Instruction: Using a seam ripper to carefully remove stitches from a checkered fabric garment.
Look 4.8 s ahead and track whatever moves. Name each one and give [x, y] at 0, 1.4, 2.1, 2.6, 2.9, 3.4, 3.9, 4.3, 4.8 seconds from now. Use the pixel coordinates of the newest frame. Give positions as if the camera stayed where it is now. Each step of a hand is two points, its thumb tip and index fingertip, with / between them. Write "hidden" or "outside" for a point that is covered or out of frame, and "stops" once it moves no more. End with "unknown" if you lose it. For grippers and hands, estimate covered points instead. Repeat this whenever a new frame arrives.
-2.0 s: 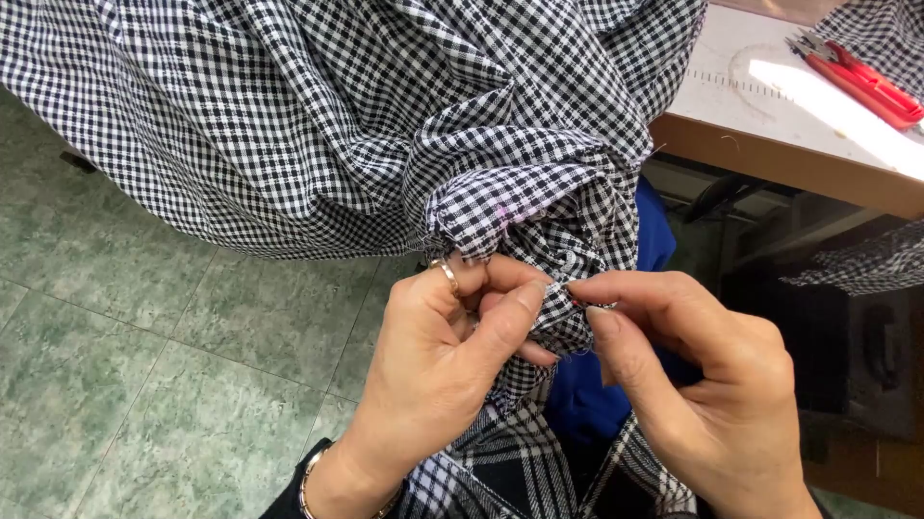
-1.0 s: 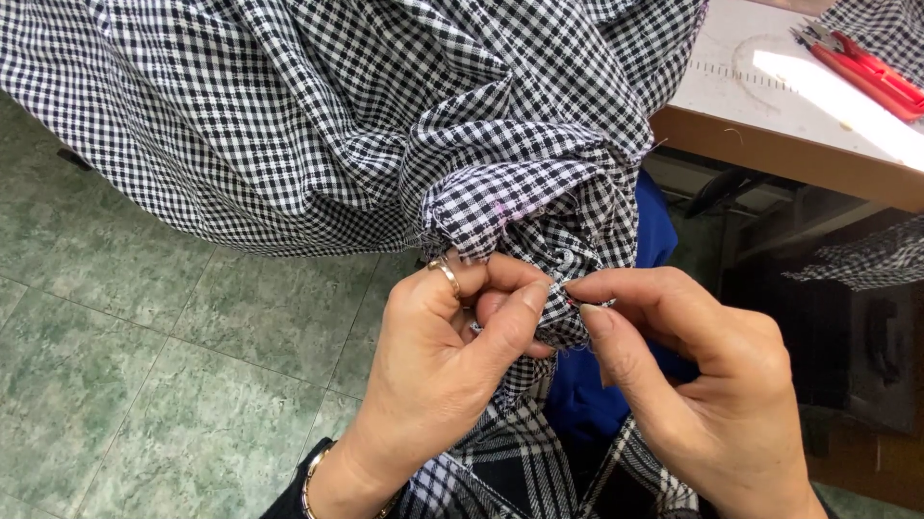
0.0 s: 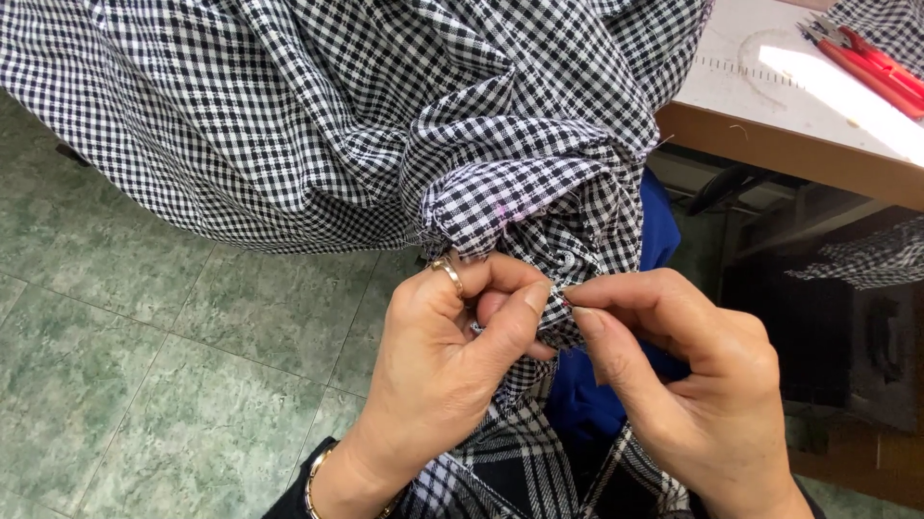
blue seam ripper: hidden hidden [624, 320] [717, 297] [718, 215] [671, 311] [717, 279] [702, 300] [592, 299]
left hand: [546, 291]/[552, 313] [538, 285]/[553, 303] [564, 322]/[560, 310] [566, 311]/[557, 303] [558, 312]/[551, 307] [564, 306]/[560, 289] [531, 294]/[537, 284] [538, 288]/[548, 276] [535, 292]/[549, 276]
right hand: [585, 317]/[573, 302] [623, 305]/[614, 286] [582, 302]/[596, 298] [669, 274]/[677, 285] [691, 217]/[691, 203] [592, 305]/[601, 308] [634, 263]/[645, 284] [631, 280]/[643, 248] [610, 320]/[595, 285]

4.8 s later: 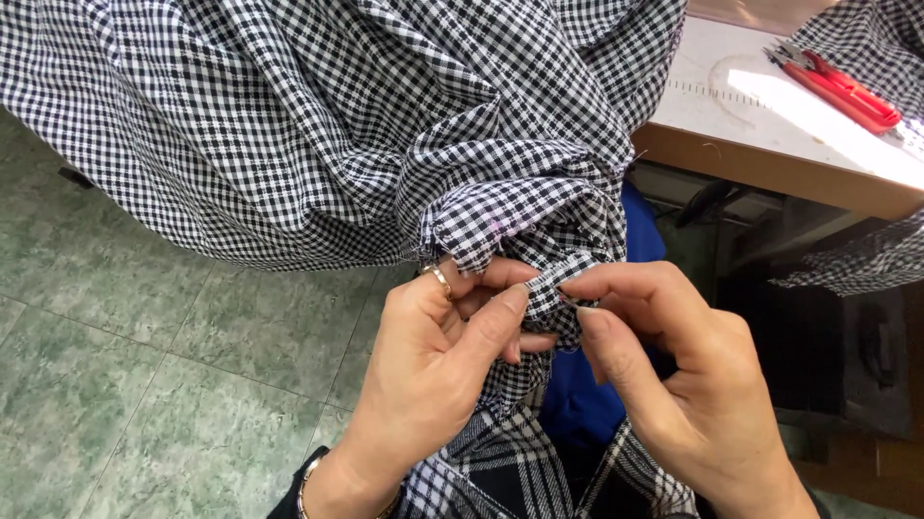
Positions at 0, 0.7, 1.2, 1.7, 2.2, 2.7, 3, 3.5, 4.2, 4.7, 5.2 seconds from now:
blue seam ripper: [573, 303] [568, 300] [563, 304] [562, 304] [562, 304] [562, 305] [562, 303] [551, 296] [590, 298] [584, 295] [580, 295]
left hand: [520, 297]/[534, 283] [522, 297]/[534, 281] [526, 293]/[536, 294] [526, 293]/[537, 298] [530, 295]/[539, 297] [529, 293]/[538, 299] [528, 291]/[539, 300] [547, 308]/[559, 311] [528, 293]/[554, 282] stops
right hand: [590, 322]/[576, 290] [581, 321]/[578, 291] [577, 323]/[574, 298] [575, 323]/[574, 301] [576, 321]/[574, 301] [576, 322]/[574, 301] [575, 320]/[577, 301] [564, 312]/[561, 301] [603, 313]/[587, 287] [596, 310]/[584, 287] [591, 309]/[583, 288]

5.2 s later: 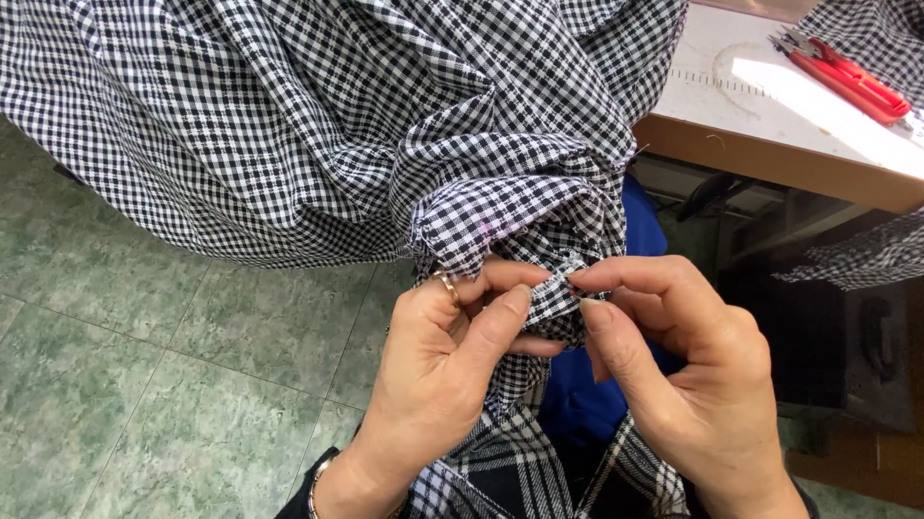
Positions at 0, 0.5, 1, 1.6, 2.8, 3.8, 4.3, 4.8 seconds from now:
blue seam ripper: [579, 293] hidden hidden hidden [647, 311] [574, 297] [632, 312] [622, 302]
left hand: [521, 295]/[548, 279] [529, 294]/[537, 310] [545, 308]/[553, 308] [566, 311]/[564, 322] [563, 310]/[553, 272] [551, 304]/[549, 310] [547, 297]/[546, 299] [541, 302]/[529, 307]
right hand: [590, 308]/[582, 285] [576, 322]/[570, 299] [572, 316]/[577, 294] [587, 305]/[572, 284] [603, 301]/[600, 266] [588, 311]/[565, 282] [554, 312]/[551, 278] [565, 289]/[574, 307]

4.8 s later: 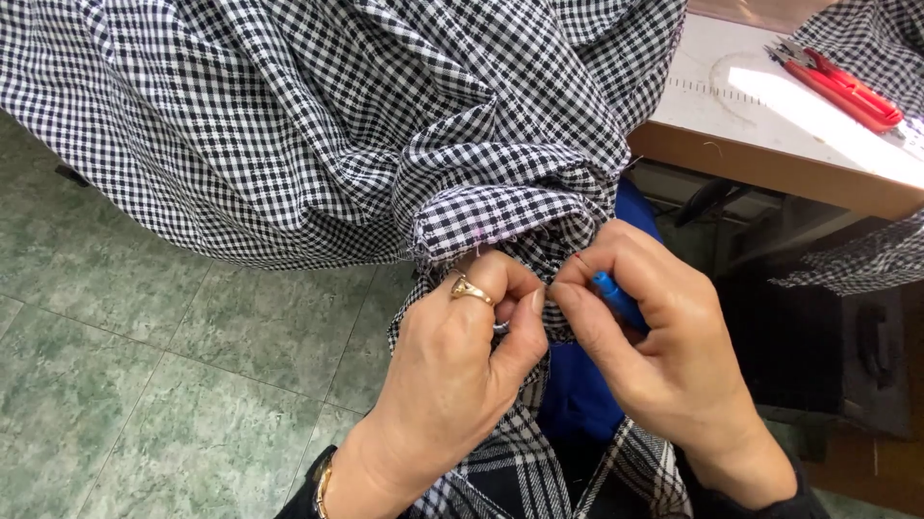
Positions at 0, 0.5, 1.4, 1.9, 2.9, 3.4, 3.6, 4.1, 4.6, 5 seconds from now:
blue seam ripper: [616, 298] [614, 278] [710, 263] [655, 326] [690, 308] [613, 313] [613, 314] [609, 317] stops
left hand: [539, 299]/[526, 303] [566, 337]/[563, 319] [542, 311]/[533, 314] [562, 322]/[556, 307] [561, 309]/[560, 297] [559, 300]/[577, 293] [559, 300]/[575, 290] [572, 322]/[574, 288] stops
right hand: [561, 286]/[570, 304] [581, 293]/[574, 318] [664, 265]/[662, 290] [572, 336]/[564, 286] [629, 291]/[621, 264] [623, 329]/[598, 282] [625, 328]/[602, 279] [618, 333]/[600, 281] [616, 331]/[596, 281] [613, 327]/[594, 283]

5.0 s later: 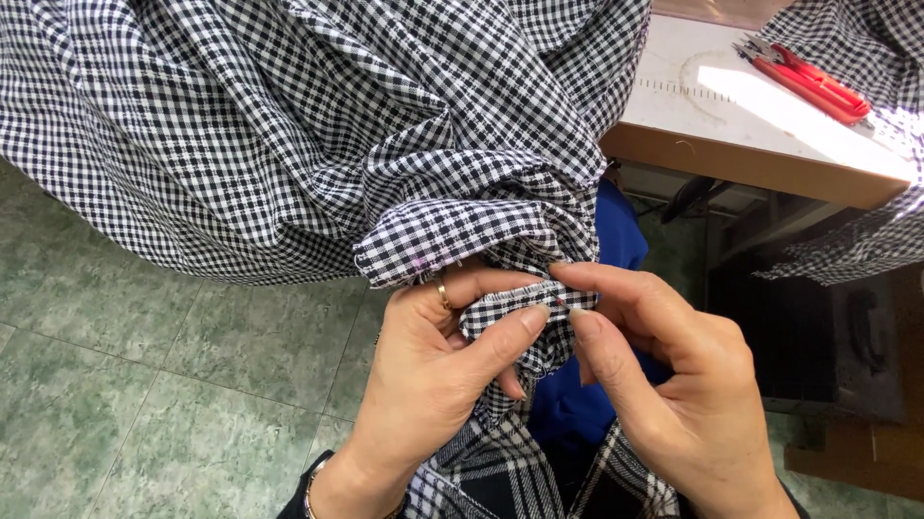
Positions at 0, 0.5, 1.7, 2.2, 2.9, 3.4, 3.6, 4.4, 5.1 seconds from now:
left hand: [541, 316]/[543, 288] [538, 311]/[540, 289] [546, 316]/[548, 302] [542, 314]/[535, 294] [541, 305]/[540, 291] [525, 298]/[542, 289] [524, 299]/[541, 294] [529, 302]/[535, 304] [522, 298]/[533, 301]
right hand: [581, 321]/[561, 278] [574, 321]/[557, 278] [605, 298]/[561, 283] [633, 301]/[598, 292] [588, 326]/[563, 291] [579, 327]/[563, 291] stops

